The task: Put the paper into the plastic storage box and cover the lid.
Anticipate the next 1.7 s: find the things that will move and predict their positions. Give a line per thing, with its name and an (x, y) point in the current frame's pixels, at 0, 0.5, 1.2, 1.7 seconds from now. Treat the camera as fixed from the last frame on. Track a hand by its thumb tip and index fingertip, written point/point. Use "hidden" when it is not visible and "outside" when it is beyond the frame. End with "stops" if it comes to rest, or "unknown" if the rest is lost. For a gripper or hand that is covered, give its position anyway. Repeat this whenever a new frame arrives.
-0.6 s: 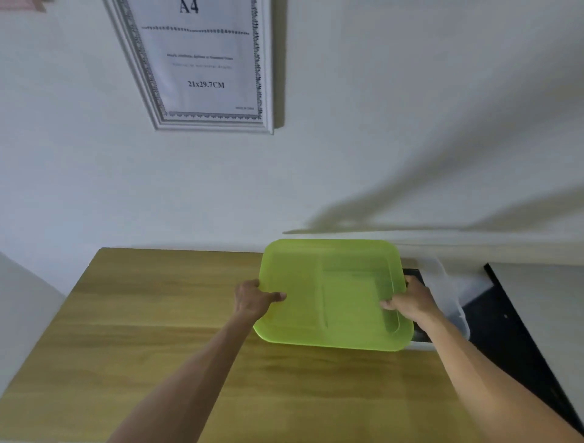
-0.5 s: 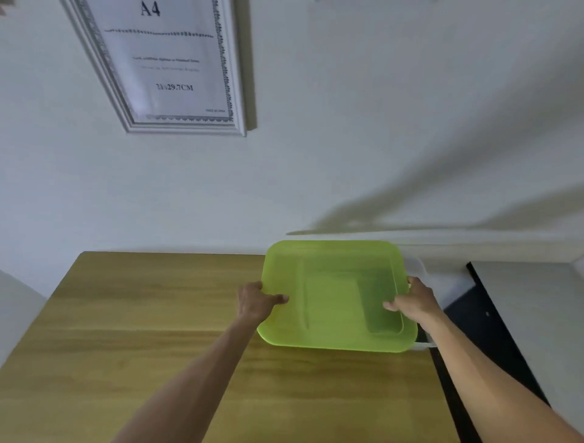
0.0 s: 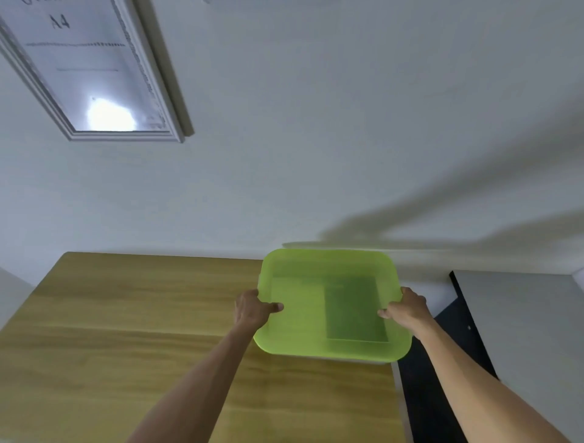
left hand: (285, 305)/(266, 302) (284, 307)/(262, 303) (280, 308)/(260, 301) (304, 297)/(286, 271)
right hand: (379, 314)/(392, 304) (375, 312)/(390, 306) (374, 320)/(397, 304) (356, 293)/(368, 273)

